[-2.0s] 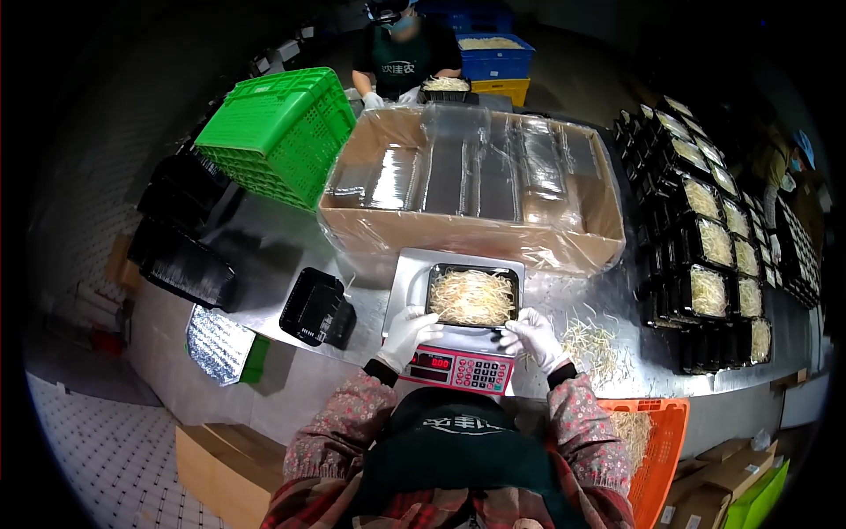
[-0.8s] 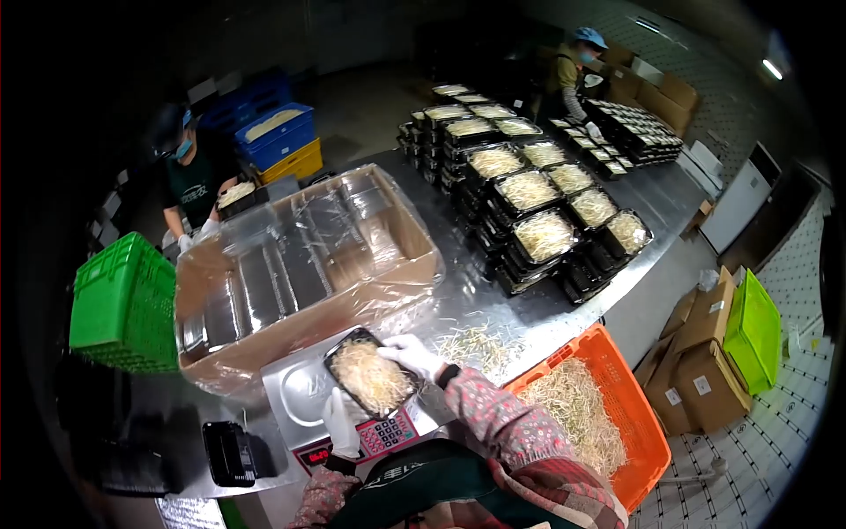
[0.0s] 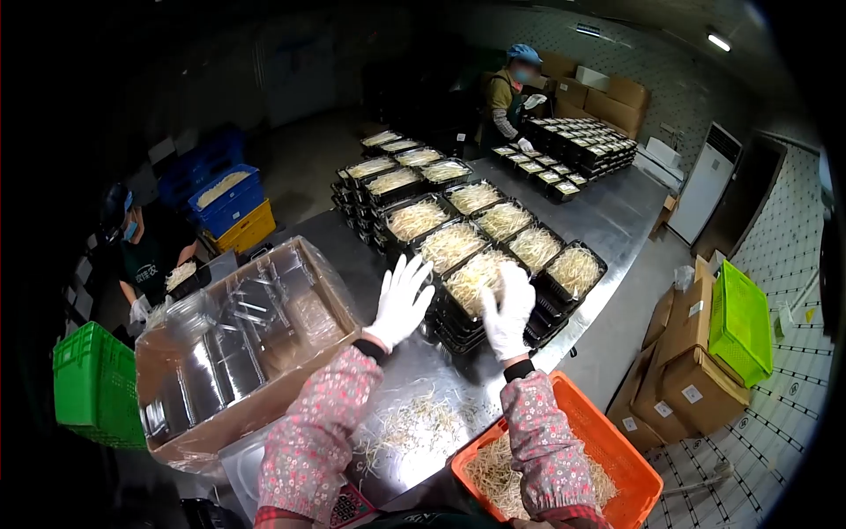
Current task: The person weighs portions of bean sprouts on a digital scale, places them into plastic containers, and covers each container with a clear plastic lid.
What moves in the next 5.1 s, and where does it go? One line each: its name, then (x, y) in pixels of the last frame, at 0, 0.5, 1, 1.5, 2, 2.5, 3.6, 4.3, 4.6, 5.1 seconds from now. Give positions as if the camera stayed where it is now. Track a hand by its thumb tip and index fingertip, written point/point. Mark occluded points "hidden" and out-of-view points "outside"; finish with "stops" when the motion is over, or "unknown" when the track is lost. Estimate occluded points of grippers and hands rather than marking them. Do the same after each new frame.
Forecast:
black plastic tray of bean sprouts: (480, 282) (474, 265) stops
black plastic tray: (205, 526) (205, 526) (205, 526) (205, 526) (205, 526) (205, 526) (201, 526) (327, 412) (408, 407) (410, 410)
left hand: (432, 292)/(429, 265) (443, 240)/(436, 225) (437, 237)/(433, 228) (279, 348)/(283, 335) (176, 526)/outside outside outside/(211, 525) (321, 448)/(328, 438) (405, 433)/(414, 422) (541, 527)/(569, 501)
right hand: (483, 293)/(506, 266) (452, 285)/(462, 259) (451, 278)/(462, 257) (466, 234)/(481, 226) (404, 335)/(402, 330) (450, 390)/(472, 377) (246, 494)/(232, 466) outside/(323, 517) outside outside/(585, 507)

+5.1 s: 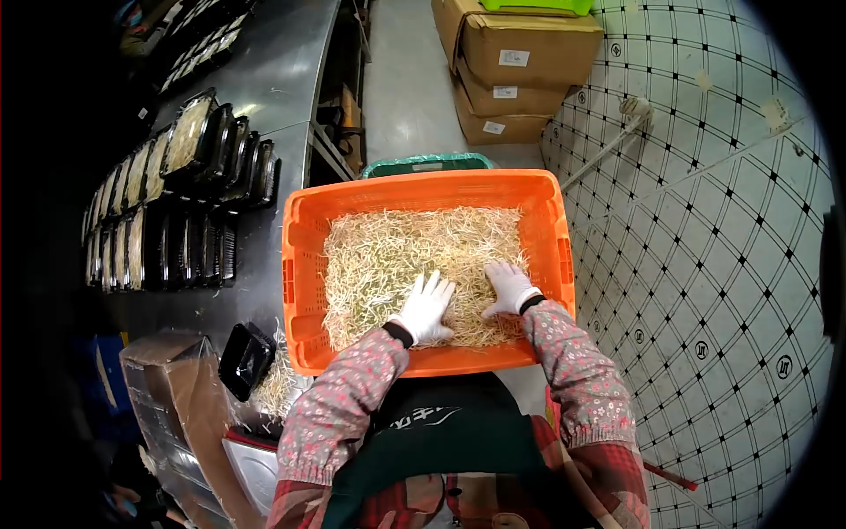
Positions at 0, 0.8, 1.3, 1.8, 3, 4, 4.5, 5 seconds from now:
left hand: (451, 334)/(449, 283) (464, 331)/(464, 285) (478, 319)/(472, 270) (473, 320)/(468, 277) (479, 322)/(474, 278) (431, 311)/(448, 317) (444, 277)/(465, 268) (358, 290)/(378, 291)
right hand: (486, 317)/(488, 265) (488, 322)/(491, 271) (489, 320)/(493, 278) (476, 283)/(488, 269) (462, 273)/(472, 287) (459, 278)/(473, 290) (476, 259)/(483, 251) (425, 277)/(426, 253)

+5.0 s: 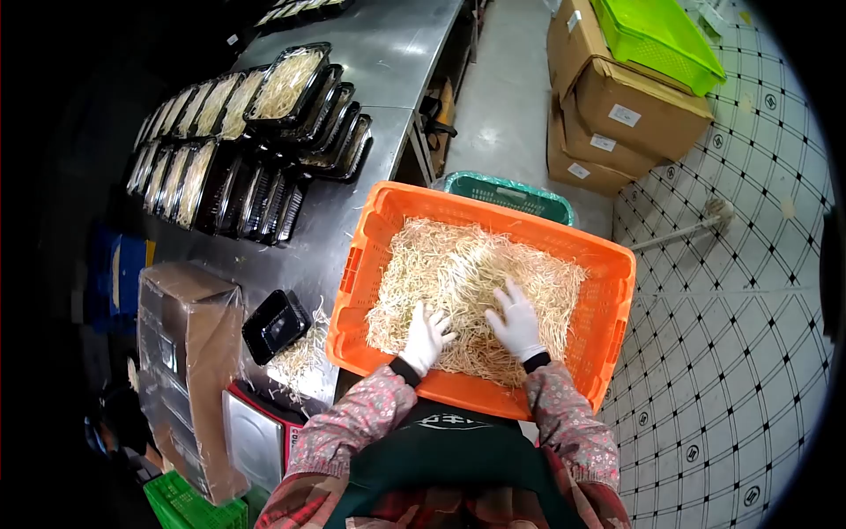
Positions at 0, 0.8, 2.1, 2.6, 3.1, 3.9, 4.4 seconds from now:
large handful of bean sprouts: hidden hidden hidden (438, 338) (446, 319) (426, 322) (432, 295)
left hand: (417, 300)/(433, 304) (429, 311)/(426, 277) (401, 341)/(413, 326) (414, 364)/(432, 311) (421, 332)/(437, 292) (403, 315)/(392, 302) (360, 336)/(366, 313)
right hand: (488, 312)/(497, 289) (480, 322)/(482, 305) (440, 372)/(437, 339) (442, 376)/(458, 326) (468, 340)/(472, 302) (431, 305)/(467, 261) (435, 317)/(458, 269)

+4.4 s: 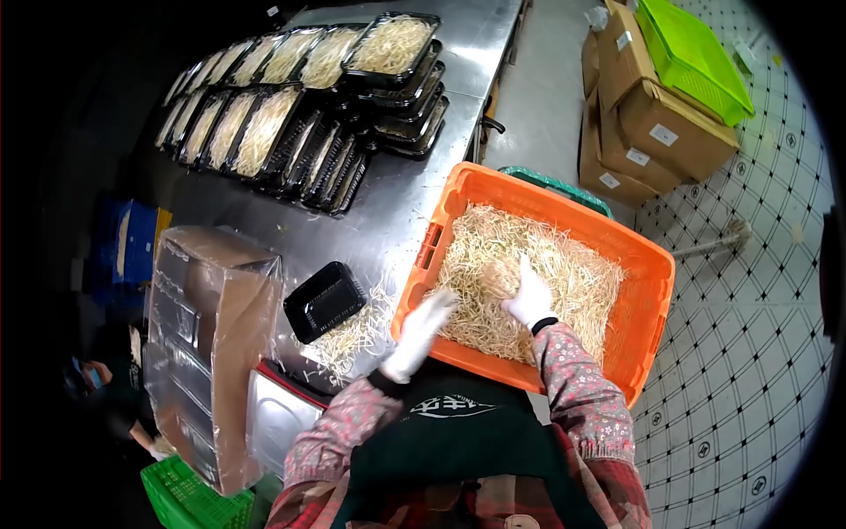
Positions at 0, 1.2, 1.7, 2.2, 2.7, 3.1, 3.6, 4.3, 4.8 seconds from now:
black plastic tray: (324, 302) (272, 361) (262, 433) (268, 429) stops
black plastic tray: hidden (300, 519) (300, 519) (300, 519) (300, 519) (300, 519) (300, 519) (294, 522) (218, 483)
large handful of bean sprouts: (501, 279) (330, 346) (258, 429) (250, 449) (248, 462) (252, 443) stops
small tuft of bean sprouts: hidden hidden hidden hidden hidden hidden (241, 384) (292, 334) (188, 391)
left hand: (447, 313)/(448, 290) (280, 375)/(243, 369) (258, 452)/(234, 453) (260, 445)/(241, 438) (243, 452)/(225, 443) (270, 438)/(239, 437) (269, 453)/(234, 448) (307, 526)/(302, 523) (251, 500)/(240, 494)
right hand: (501, 301)/(527, 256) (355, 344)/(317, 305) (270, 443)/(247, 437) (251, 444)/(222, 429) (268, 457)/(218, 440) (267, 406)/(256, 398) (240, 394)/(237, 381) (293, 328)/(291, 321) (192, 402)/(181, 389)

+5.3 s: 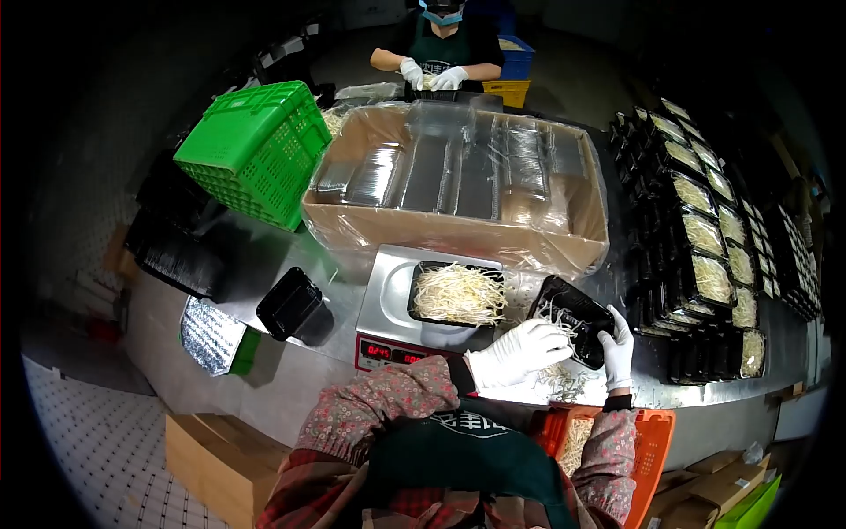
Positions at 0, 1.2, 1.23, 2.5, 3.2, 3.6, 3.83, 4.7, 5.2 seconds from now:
clear plastic lid: hidden hidden hidden hidden (524, 173) (530, 208) (456, 248) (455, 293) (456, 295)
left hand: (550, 365)/(570, 350) (464, 317)/(463, 265) (461, 318)/(459, 263) (468, 298)/(473, 277) (434, 284)/(438, 264) (400, 257)/(415, 253) (364, 221)/(413, 226) (420, 267)/(422, 265) (414, 308)/(413, 308)
right hand: (600, 333)/(611, 304) (523, 279)/(528, 275) (517, 277)/(521, 272) (457, 289)/(478, 262) (531, 199)/(533, 198) (548, 178)/(551, 175) (517, 248)/(505, 233) (492, 273)/(492, 273) (493, 316)/(502, 317)

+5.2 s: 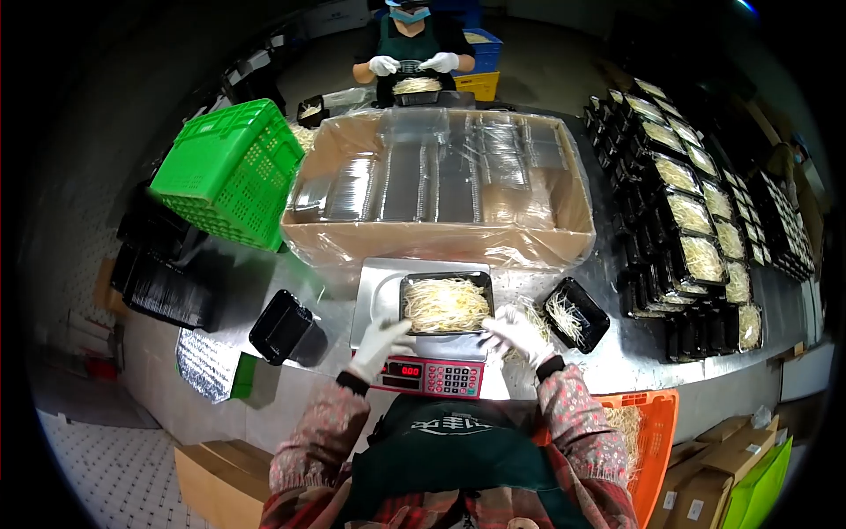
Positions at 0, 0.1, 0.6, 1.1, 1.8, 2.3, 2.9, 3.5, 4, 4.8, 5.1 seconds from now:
black plastic tray: (446, 303) (448, 304) (520, 345) (643, 341) (651, 342) stops
clear plastic lid: (446, 303) (447, 303) (517, 344) (643, 340) (653, 341) stops
large handful of bean sprouts: (446, 304) (448, 305) (522, 345) (644, 341) (653, 341) stops
left hand: (405, 321)/(404, 320) (408, 327)/(407, 329) (469, 326)/(460, 318) (547, 319)/(552, 313) (596, 421)/(612, 403) (613, 485)/(632, 486) (617, 488)/(628, 486) (594, 485)/(605, 482) (599, 489)/(613, 479) (581, 492)/(598, 484) (597, 478)/(625, 473)
right hand: (485, 321)/(494, 321) (486, 325)/(494, 325) (548, 351)/(552, 335) (647, 355)/(649, 359) (589, 492)/(595, 489) (602, 483)/(619, 491) (609, 491)/(616, 491) (584, 487)/(596, 485) (601, 490)/(608, 488) (571, 506)/(593, 495) (581, 497)/(618, 489)

